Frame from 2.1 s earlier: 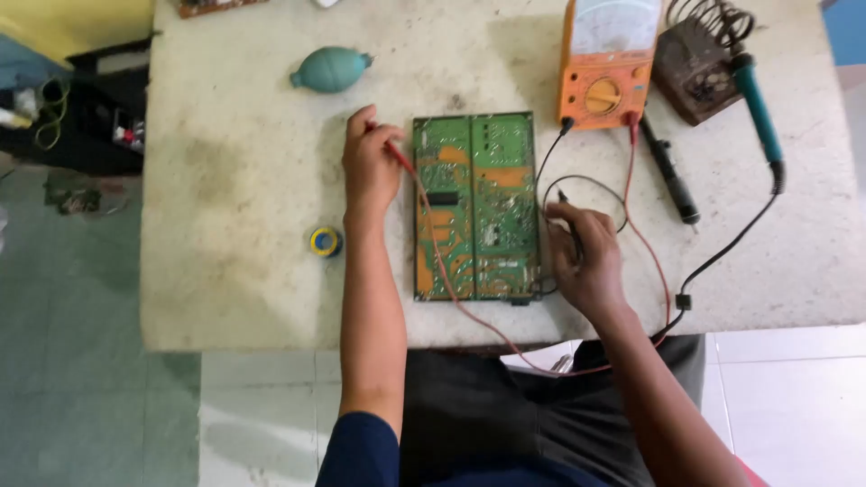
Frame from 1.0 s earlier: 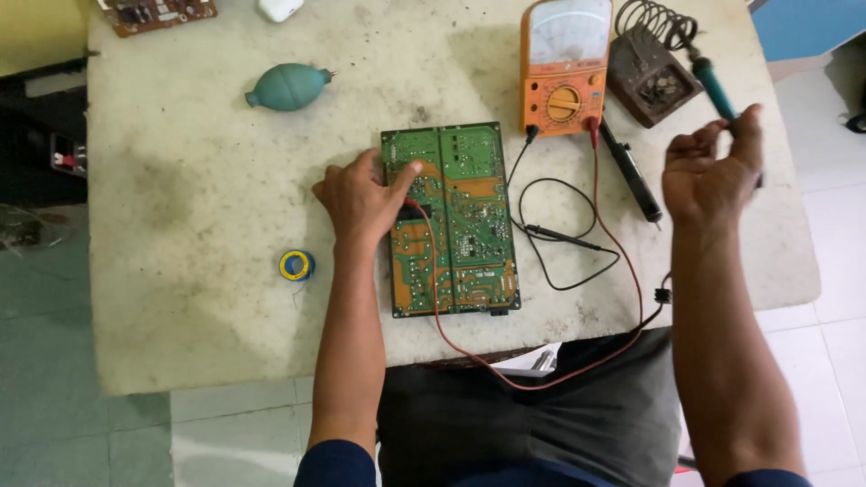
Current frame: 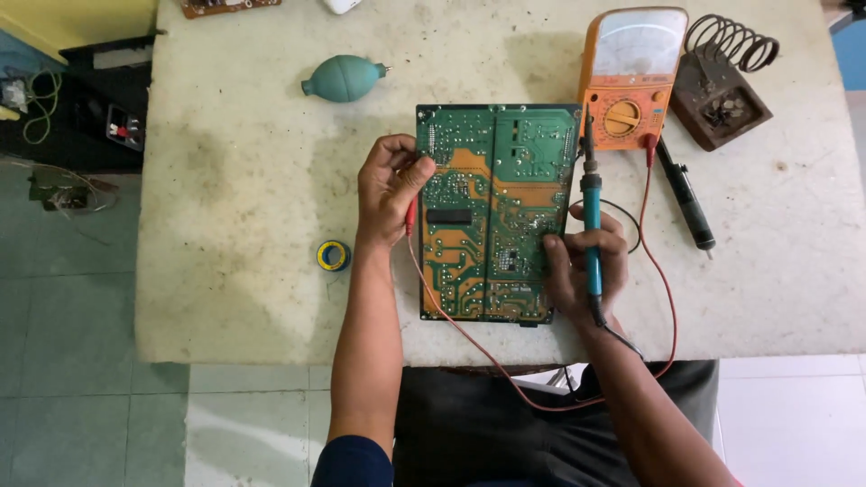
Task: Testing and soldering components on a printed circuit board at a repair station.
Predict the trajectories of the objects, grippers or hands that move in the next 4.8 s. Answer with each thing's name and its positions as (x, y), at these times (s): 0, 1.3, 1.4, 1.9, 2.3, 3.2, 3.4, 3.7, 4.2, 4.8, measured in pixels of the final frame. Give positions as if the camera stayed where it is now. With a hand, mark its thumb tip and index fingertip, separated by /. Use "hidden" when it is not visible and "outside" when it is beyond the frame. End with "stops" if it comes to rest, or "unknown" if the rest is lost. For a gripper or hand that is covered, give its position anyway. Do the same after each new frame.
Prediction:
teal soldering iron: (591, 216) (574, 231) (561, 226) stops
left hand: (431, 160)/(418, 146) (447, 166)/(439, 133) (446, 168)/(440, 137) (449, 171)/(442, 145) stops
right hand: (552, 238)/(578, 238) (581, 258)/(581, 209) (573, 261)/(573, 213) (567, 256)/(573, 211) stops

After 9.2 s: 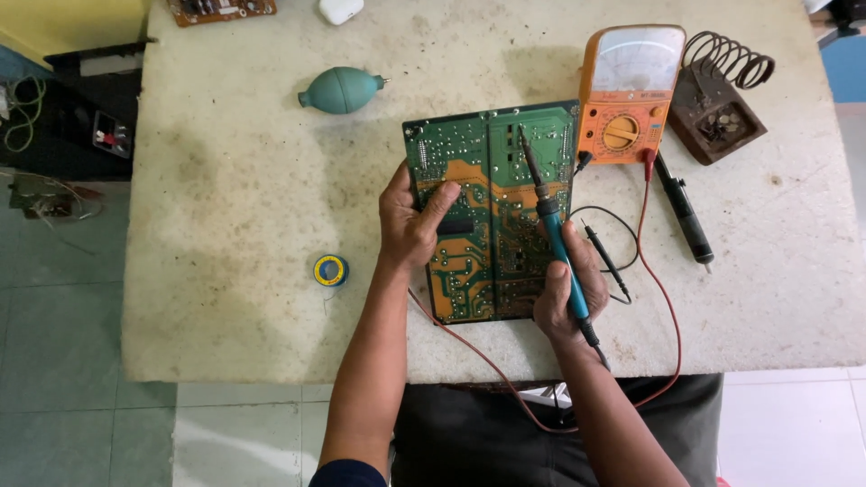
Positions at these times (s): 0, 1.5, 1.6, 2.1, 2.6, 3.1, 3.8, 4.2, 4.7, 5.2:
teal soldering iron: (556, 235) (565, 246) stops
right hand: (559, 267)/(565, 223) (573, 274)/(573, 233) (570, 270)/(573, 234) (570, 271)/(572, 233) (574, 279)/(574, 239) (571, 275)/(573, 239) stops

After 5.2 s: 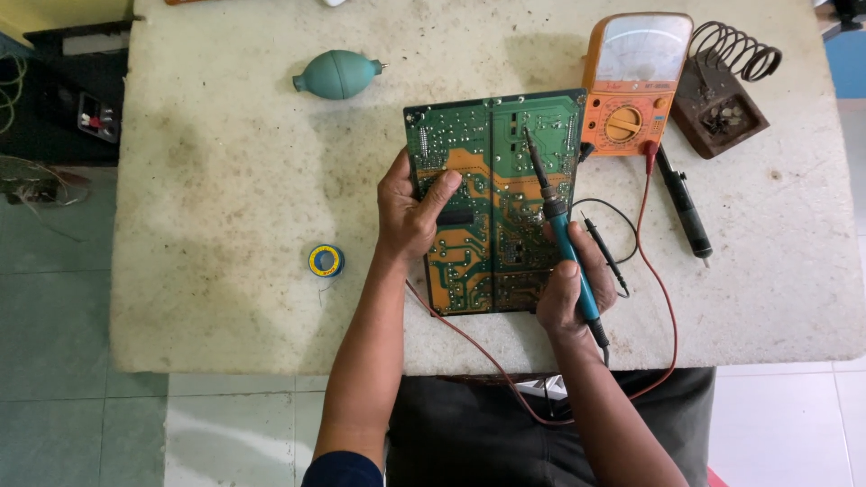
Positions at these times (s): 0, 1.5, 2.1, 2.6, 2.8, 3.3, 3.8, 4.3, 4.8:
right hand: (568, 266)/(571, 225) (584, 281)/(579, 243) stops

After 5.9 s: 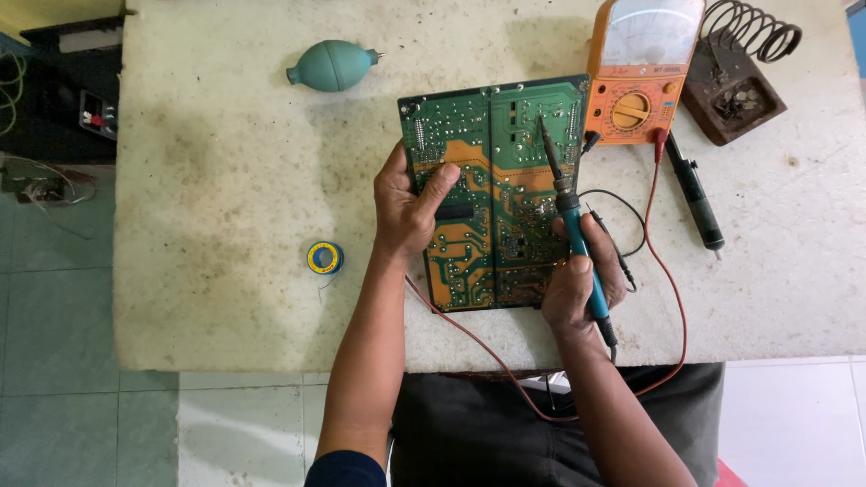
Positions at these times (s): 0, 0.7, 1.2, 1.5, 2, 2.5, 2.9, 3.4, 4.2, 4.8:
right hand: (581, 255)/(583, 213) (583, 260)/(586, 215) (585, 260)/(590, 216) (584, 258)/(590, 214) (584, 259)/(588, 215) (581, 254)/(586, 210) (579, 255)/(584, 211) (579, 254)/(589, 209) (575, 251)/(581, 205) (585, 252)/(600, 208)

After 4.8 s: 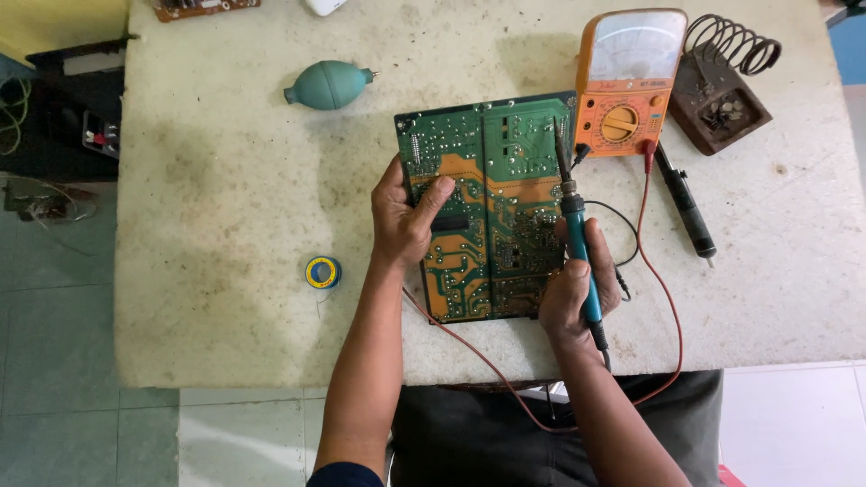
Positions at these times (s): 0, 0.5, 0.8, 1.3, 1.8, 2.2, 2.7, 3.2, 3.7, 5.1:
right hand: (578, 262)/(592, 219) (582, 260)/(593, 218) (583, 262)/(592, 218) (584, 263)/(592, 220) (587, 263)/(595, 219) (586, 261)/(591, 220) (591, 270)/(596, 227) stops

